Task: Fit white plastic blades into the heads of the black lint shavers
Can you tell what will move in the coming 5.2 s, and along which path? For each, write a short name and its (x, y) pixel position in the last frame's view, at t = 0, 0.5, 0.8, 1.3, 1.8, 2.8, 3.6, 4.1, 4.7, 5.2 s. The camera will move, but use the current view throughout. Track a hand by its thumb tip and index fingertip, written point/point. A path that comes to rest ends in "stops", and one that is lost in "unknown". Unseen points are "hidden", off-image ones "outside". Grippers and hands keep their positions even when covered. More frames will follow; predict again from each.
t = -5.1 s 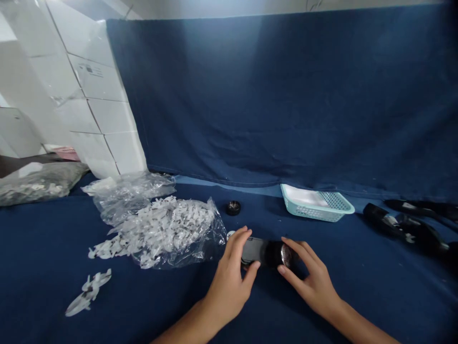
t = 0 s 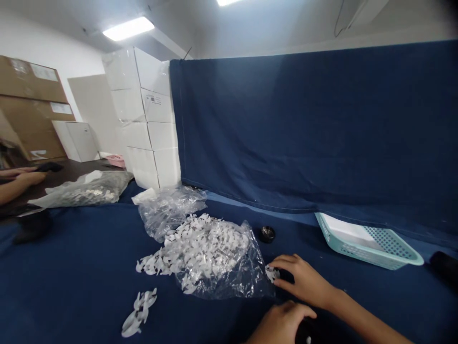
black lint shaver: (308, 333) (305, 333) (302, 325) (316, 342) outside outside outside outside outside outside
white plastic blade: (272, 273) (302, 274) (308, 285) (309, 288) (318, 292) stops
left hand: outside/(317, 315) outside/(310, 303) outside/(309, 299) outside/(324, 315) outside/(324, 300) outside/(336, 313) outside/(344, 324) outside/(348, 333) outside outside
right hand: (276, 282)/(266, 271) (306, 283)/(298, 272) (317, 305)/(305, 283) (319, 303)/(307, 284) (346, 320)/(333, 307) outside/(325, 338) outside outside/(356, 336) outside outside/(332, 329)

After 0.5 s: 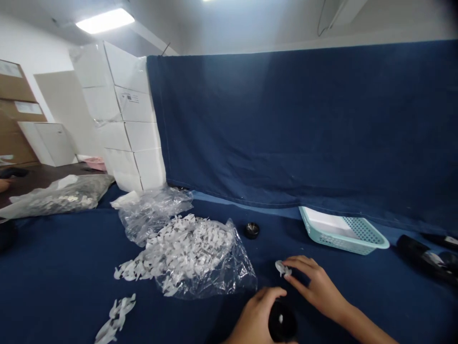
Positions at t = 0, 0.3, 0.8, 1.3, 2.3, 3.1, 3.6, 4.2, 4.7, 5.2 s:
black lint shaver: (283, 325) (279, 317) (289, 333) outside outside outside outside outside outside outside
white plastic blade: (283, 269) (287, 279) (289, 281) (295, 285) stops
left hand: outside/(288, 296) outside/(287, 292) outside/(298, 306) outside/(295, 292) outside/(303, 304) outside/(308, 313) outside/(312, 321) outside/(318, 335) (308, 334)/(318, 332) (298, 317)/(296, 319)
right hand: (285, 277)/(279, 267) (294, 297)/(284, 277) (296, 295)/(286, 278) (317, 308)/(305, 298) outside/(296, 328) outside/(294, 339) outside/(320, 323) outside/(293, 343) outside/(304, 319) outside/(298, 322)

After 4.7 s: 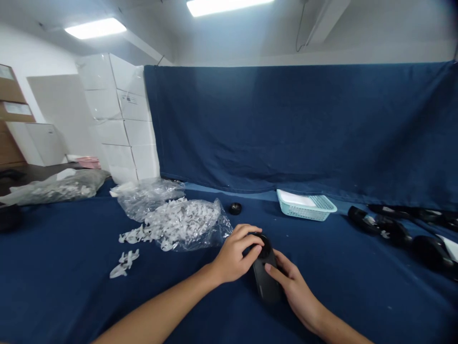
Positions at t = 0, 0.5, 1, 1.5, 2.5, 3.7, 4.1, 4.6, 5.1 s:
black lint shaver: (266, 270) (262, 268) (263, 270) (257, 263) (255, 266) (261, 262) stops
left hand: (259, 246)/(266, 247) (256, 242)/(255, 246) (249, 243)/(248, 249) (242, 241)/(246, 245) (248, 241)/(250, 245) (255, 255)/(264, 244) (257, 250)/(265, 239) (255, 251)/(263, 237) (253, 258)/(262, 241)
right hand: (267, 263)/(262, 249) (263, 260)/(258, 252) (261, 261)/(258, 252) (262, 263)/(261, 246) (261, 269)/(261, 254) (268, 269)/(272, 246) stops

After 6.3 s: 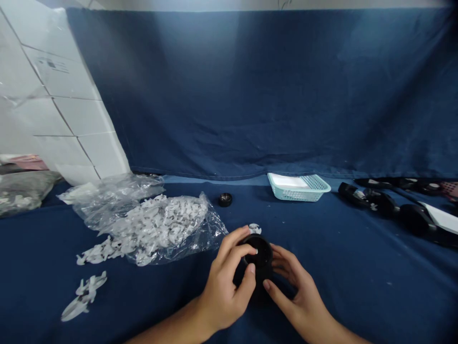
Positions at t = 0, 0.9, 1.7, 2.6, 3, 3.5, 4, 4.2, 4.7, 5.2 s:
black lint shaver: (258, 272) (261, 276) (267, 281) stops
left hand: (249, 267)/(257, 253) (247, 265)/(258, 261) (250, 266)/(260, 264) (250, 265)/(260, 264) (248, 261)/(259, 260) (248, 265)/(256, 256) (246, 259)/(254, 257) (245, 259)/(254, 258) (245, 260)/(254, 258) (243, 256)/(252, 249)
right hand: (269, 280)/(269, 249) (271, 288)/(273, 254) (271, 300)/(260, 257) (269, 301)/(260, 258) (267, 300)/(258, 256) (271, 288)/(261, 250) (268, 295)/(257, 255) (268, 297)/(257, 258) (267, 297)/(258, 260) (271, 292)/(262, 253)

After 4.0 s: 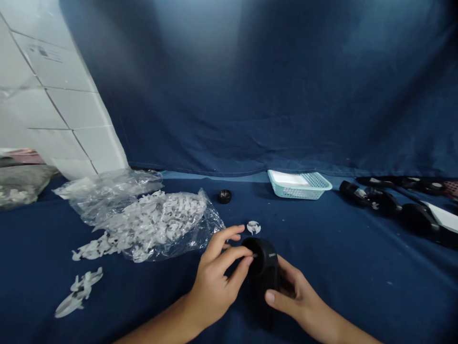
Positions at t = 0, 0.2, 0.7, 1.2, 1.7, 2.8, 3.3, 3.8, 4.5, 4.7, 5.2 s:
black lint shaver: (263, 281) (263, 281) (263, 280) (264, 279) (274, 268) (275, 284) (271, 285) (273, 286) (290, 271) (288, 273) (286, 270)
white plastic blade: (253, 227) (253, 227) (253, 227) (253, 227) (253, 227) (253, 227) (253, 227) (253, 227) (254, 227) (254, 227) (265, 230)
left hand: (244, 258)/(253, 255) (244, 257)/(253, 256) (243, 258)/(252, 256) (241, 254)/(250, 247) (274, 307)/(272, 255) (266, 266)/(277, 250) (265, 266)/(277, 254) (260, 274)/(261, 236) (252, 224)/(254, 228) (251, 225)/(253, 229) (255, 229)/(262, 230)
right hand: (266, 295)/(256, 253) (266, 296)/(256, 257) (266, 297)/(257, 258) (269, 292)/(261, 252) (272, 278)/(278, 246) (275, 298)/(273, 248) (271, 304)/(269, 252) (279, 292)/(272, 251) (290, 246)/(273, 243) (287, 250)/(270, 248) (286, 248)/(269, 246)

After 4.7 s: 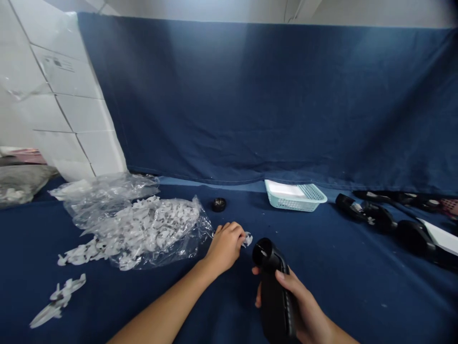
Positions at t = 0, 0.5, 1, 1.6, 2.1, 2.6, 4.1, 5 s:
white plastic blade: (246, 239) (254, 243) (258, 246) (259, 247) (260, 251) (262, 252) (257, 244) (261, 253)
left hand: (243, 236)/(245, 241) (244, 241)/(251, 243) (248, 244)/(256, 248) (250, 242)/(256, 247) (253, 245)/(259, 254) (254, 247)/(260, 255) (248, 236)/(252, 244) (255, 246)/(261, 255)
right hand: (275, 266)/(259, 263) (274, 264)/(259, 260) (275, 267)/(258, 267) (275, 263)/(261, 257) (273, 270)/(268, 251) (274, 267)/(264, 258) stops

